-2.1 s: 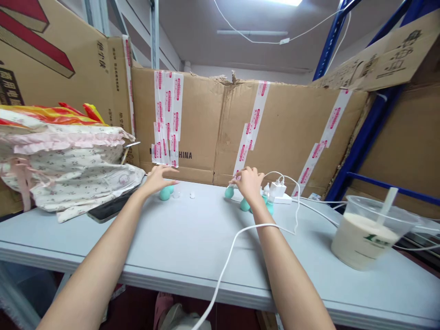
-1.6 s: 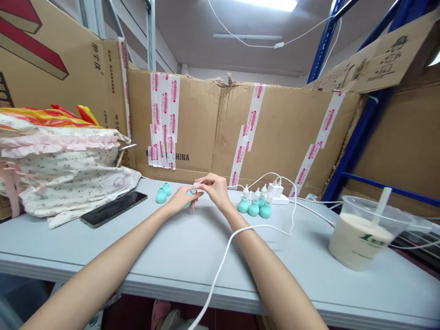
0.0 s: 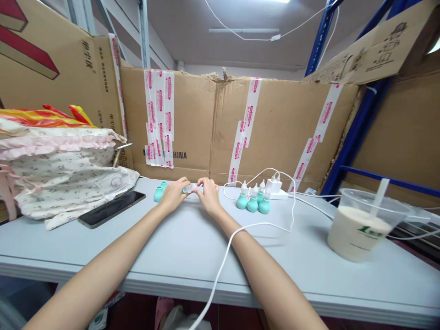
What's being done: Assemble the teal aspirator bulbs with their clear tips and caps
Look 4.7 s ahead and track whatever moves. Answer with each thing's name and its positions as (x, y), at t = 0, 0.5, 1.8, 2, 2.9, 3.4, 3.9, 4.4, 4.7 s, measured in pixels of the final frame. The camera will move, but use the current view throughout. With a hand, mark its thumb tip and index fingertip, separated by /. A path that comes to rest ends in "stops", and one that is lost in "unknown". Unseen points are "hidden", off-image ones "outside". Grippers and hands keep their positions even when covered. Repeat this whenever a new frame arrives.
teal aspirator bulb: (185, 190) (185, 189) hidden hidden hidden hidden hidden (169, 181) (168, 181)
clear cap with white tip: (192, 188) (191, 187) (193, 186) (193, 185) (190, 184) (191, 186) (190, 186) (175, 178) (174, 178)
left hand: (193, 189)/(191, 191) (192, 188)/(190, 189) (182, 189)/(189, 190) (181, 187)/(188, 188) (182, 185)/(189, 184) (183, 188)/(189, 187) (184, 187)/(190, 185) (173, 178)/(174, 179) (171, 180)/(172, 179)
right hand: (196, 186)/(196, 185) (196, 185)/(194, 182) (198, 184)/(199, 185) (196, 180)/(196, 183) (194, 181)/(194, 182) (195, 183)/(195, 183) (197, 182)/(198, 182) (189, 200)/(188, 199) (182, 193)/(182, 193)

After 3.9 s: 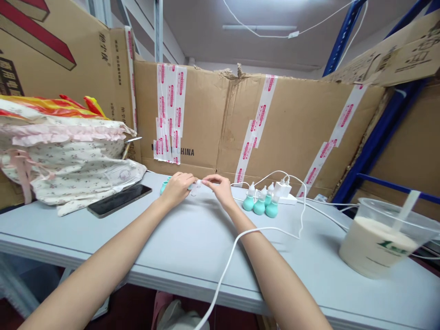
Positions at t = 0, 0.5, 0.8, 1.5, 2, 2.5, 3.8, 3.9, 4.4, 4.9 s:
clear cap with white tip: (197, 183) (182, 175) (181, 174) (182, 175) (183, 176) (183, 175) (177, 168) stops
left hand: (191, 184)/(197, 183) (180, 175)/(181, 176) (178, 176)/(179, 175) (179, 177)/(180, 177) (180, 178)/(180, 178) (181, 176)/(179, 176) (182, 170)/(181, 174) (181, 169)/(181, 174) (180, 170)/(177, 178) (181, 170)/(177, 179)
right hand: (204, 180)/(205, 180) (195, 198)/(194, 197) (187, 190)/(188, 191) (187, 190)/(188, 190) (187, 181)/(187, 182) (185, 185)/(187, 188) (200, 191)/(199, 188) (198, 192)/(199, 190) (196, 201)/(197, 197) (194, 200)/(197, 196)

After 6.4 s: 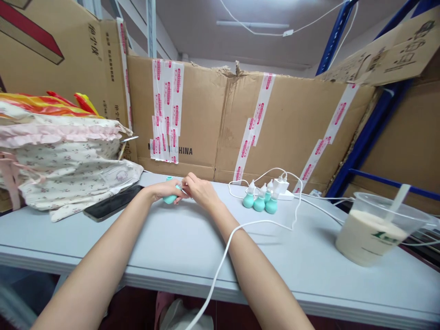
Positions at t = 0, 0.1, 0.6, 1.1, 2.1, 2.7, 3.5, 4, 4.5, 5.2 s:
teal aspirator bulb: (170, 198) (170, 198) (170, 200) (169, 202) (172, 201) (171, 201) (173, 201) (174, 198) (164, 174) (169, 171)
clear cap with white tip: (181, 189) (182, 188) (181, 189) (181, 190) (183, 190) (181, 190) (184, 190) (185, 183) (170, 161) (169, 160)
left hand: (187, 199)/(181, 199) (187, 200)/(180, 200) (187, 201)/(185, 202) (187, 204)/(186, 203) (189, 203)/(184, 203) (188, 202)/(181, 204) (191, 201)/(185, 201) (193, 195)/(188, 195) (174, 159)/(179, 158) (177, 163)/(173, 162)
right hand: (183, 186)/(186, 185) (185, 187)/(187, 187) (187, 186)/(188, 186) (185, 188)/(187, 187) (186, 187)/(186, 185) (188, 189)/(186, 190) (187, 189)/(187, 186) (190, 179)/(187, 179) (207, 172)/(205, 173) (184, 191)/(183, 193)

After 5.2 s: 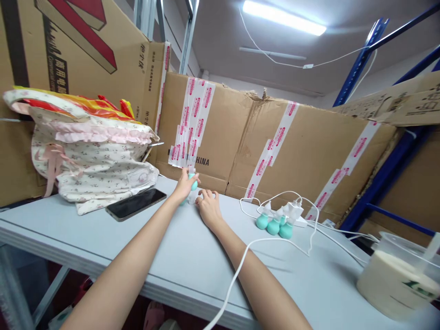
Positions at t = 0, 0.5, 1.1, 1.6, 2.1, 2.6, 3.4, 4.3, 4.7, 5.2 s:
teal aspirator bulb: (193, 182) (200, 185) (203, 184) (192, 187) (180, 209) (181, 208) (184, 205) stops
clear cap with white tip: (191, 170) (207, 181) (210, 184) (203, 190) (197, 197) (191, 203) hidden hidden hidden hidden
teal aspirator bulb with clear cap and white tip: (262, 221) (262, 221) (262, 221) (262, 221) (262, 221) (262, 221) (242, 210) (205, 198) (201, 187) (203, 192)
left hand: (199, 174)/(194, 172) (206, 186)/(203, 181) (199, 182)/(194, 185) (195, 182)/(190, 181) (181, 205)/(178, 200) (180, 207)/(179, 197) (222, 204)/(221, 193) (221, 192)/(214, 200) (220, 191)/(216, 179) (217, 191)/(216, 183)
right hand: (199, 201)/(197, 204) (210, 187)/(208, 179) (212, 184)/(210, 180) (189, 206)/(192, 199) (188, 202)/(193, 195) (223, 183)/(230, 179) (257, 203)/(255, 201) (223, 180)/(221, 178) (227, 182)/(222, 187) (220, 181)/(216, 188)

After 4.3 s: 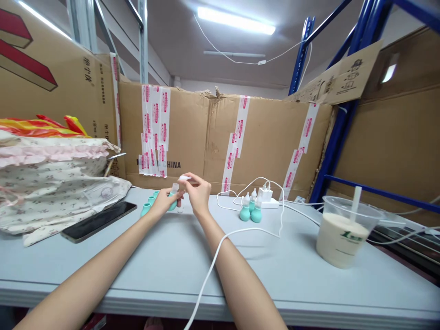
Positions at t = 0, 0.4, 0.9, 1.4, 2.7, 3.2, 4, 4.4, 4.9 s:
teal aspirator bulb with clear cap and white tip: (173, 200) (167, 190) (169, 194) (171, 195) (172, 194) (176, 195) (182, 194) (179, 192) (175, 194)
left hand: (185, 191)/(182, 200) (184, 190)/(181, 180) (181, 190)/(181, 183) (182, 193)/(178, 196) (177, 193)/(176, 190) (176, 195)/(177, 193) (178, 195)/(180, 194) (175, 194)/(179, 190) (167, 195)/(177, 189)
right hand: (182, 179)/(182, 177) (191, 180)/(187, 186) (183, 181)/(181, 188) (181, 186)/(181, 186) (181, 188)/(180, 185) (184, 186)/(184, 187) (189, 190)/(189, 191) (187, 191)/(187, 190) (185, 190)/(186, 193)

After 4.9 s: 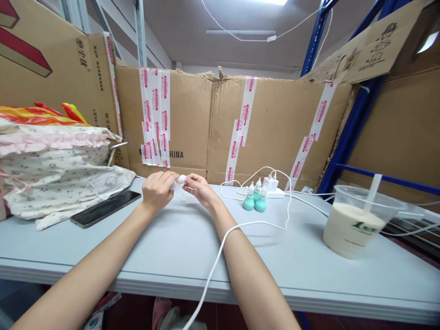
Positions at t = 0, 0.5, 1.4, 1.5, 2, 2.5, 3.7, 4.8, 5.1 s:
teal aspirator bulb with clear cap and white tip: (177, 182) (177, 182) (169, 182) (169, 181) (166, 177) (167, 178) (164, 177) (158, 174) (159, 174)
left hand: (169, 183)/(178, 178) (171, 182)/(179, 178) (177, 178)/(177, 174) (178, 178)/(178, 175) (178, 176)/(179, 175) (181, 176)/(180, 175) (179, 173)/(177, 173) (168, 169)/(167, 178) (169, 170)/(166, 179)
right hand: (186, 179)/(188, 181) (188, 178)/(188, 181) (184, 174)/(182, 174) (184, 175)/(182, 174) (186, 174)/(183, 175) (188, 175)/(184, 175) (193, 171)/(190, 172) (178, 191)/(180, 191) (180, 190)/(181, 191)

